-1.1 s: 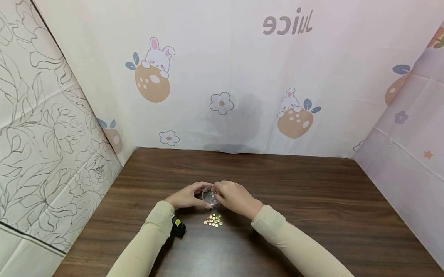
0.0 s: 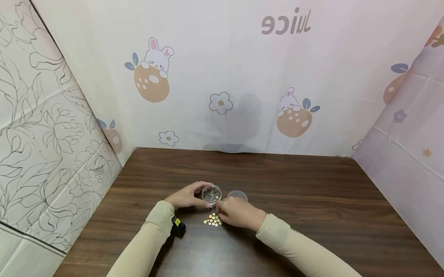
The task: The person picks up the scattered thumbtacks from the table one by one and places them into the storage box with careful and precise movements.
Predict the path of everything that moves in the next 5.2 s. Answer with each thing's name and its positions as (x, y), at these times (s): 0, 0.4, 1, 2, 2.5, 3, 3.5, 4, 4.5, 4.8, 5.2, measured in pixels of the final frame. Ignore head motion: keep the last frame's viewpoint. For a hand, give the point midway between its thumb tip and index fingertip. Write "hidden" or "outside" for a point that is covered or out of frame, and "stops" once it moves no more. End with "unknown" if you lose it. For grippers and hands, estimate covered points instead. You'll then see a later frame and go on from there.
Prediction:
gold thumbtack: (218, 215) (218, 215) (218, 214) (218, 209) (218, 197) (215, 195) (215, 195) hidden hidden hidden hidden
right hand: (227, 215) (227, 215) (228, 215) (226, 208) (225, 198) (223, 196) (220, 194) (224, 200) (226, 214) (227, 223) (229, 225)

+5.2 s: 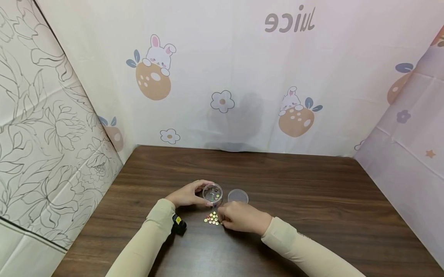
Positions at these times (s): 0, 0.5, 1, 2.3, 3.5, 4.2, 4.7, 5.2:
gold thumbtack: (221, 222) (221, 222) (221, 222) (218, 198) hidden hidden hidden hidden
right hand: (230, 224) (230, 224) (230, 224) (225, 200) (223, 204) (225, 219) stops

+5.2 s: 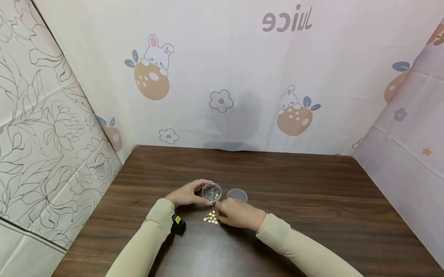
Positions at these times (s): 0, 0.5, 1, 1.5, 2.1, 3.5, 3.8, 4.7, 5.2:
gold thumbtack: (218, 218) (217, 213) (215, 196) (215, 194) (214, 194) hidden hidden hidden hidden
gold thumbtack: (216, 215) (216, 215) (216, 215) (216, 215) (216, 215) (216, 215) (215, 214) (216, 214) (216, 203)
right hand: (226, 219) (223, 214) (221, 197) (221, 195) (219, 194) (223, 216) (223, 216) (224, 215) (223, 204)

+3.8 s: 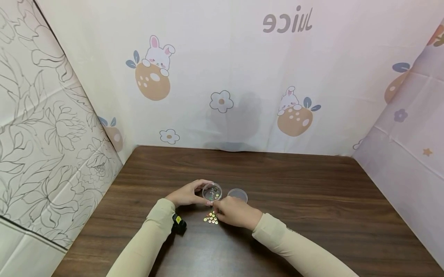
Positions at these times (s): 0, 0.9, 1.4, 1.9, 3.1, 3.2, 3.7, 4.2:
gold thumbtack: (216, 215) (217, 214) (216, 203) (217, 196) (216, 194) (217, 196) hidden hidden
right hand: (224, 216) (224, 215) (224, 205) (224, 197) (222, 195) (223, 197) (223, 207) (224, 224)

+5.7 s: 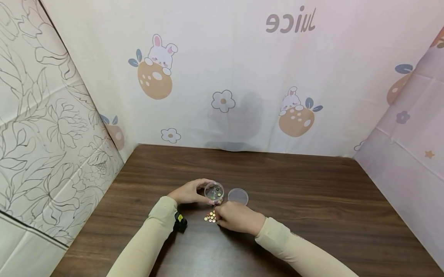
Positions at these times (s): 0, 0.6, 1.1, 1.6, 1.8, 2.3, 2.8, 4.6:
gold thumbtack: (217, 221) (216, 218) (215, 202) (215, 192) (215, 192) (215, 192) hidden hidden
right hand: (225, 223) (223, 219) (221, 204) (222, 194) (222, 193) (222, 193) (222, 203) unknown

